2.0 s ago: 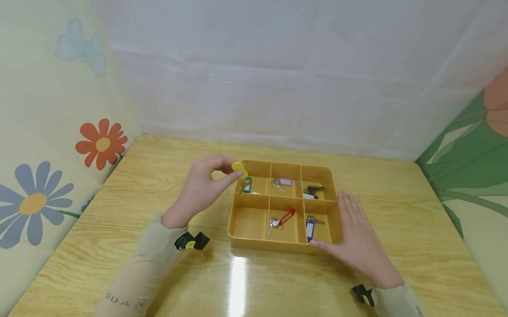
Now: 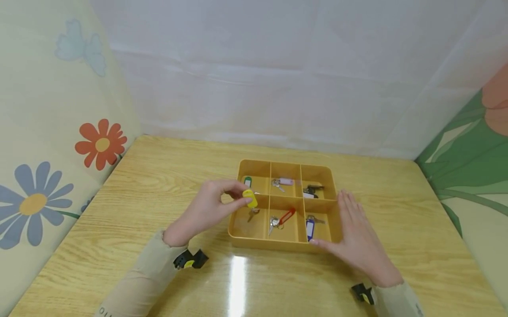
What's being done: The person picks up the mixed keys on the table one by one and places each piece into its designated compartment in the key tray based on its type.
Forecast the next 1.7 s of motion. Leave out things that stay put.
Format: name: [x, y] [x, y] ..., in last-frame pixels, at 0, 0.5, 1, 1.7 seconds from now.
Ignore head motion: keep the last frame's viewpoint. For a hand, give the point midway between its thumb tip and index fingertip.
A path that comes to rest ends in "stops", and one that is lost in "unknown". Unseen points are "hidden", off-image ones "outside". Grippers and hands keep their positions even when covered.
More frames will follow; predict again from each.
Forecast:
key with yellow tag: [252, 203] [252, 207] [253, 210] [252, 222]

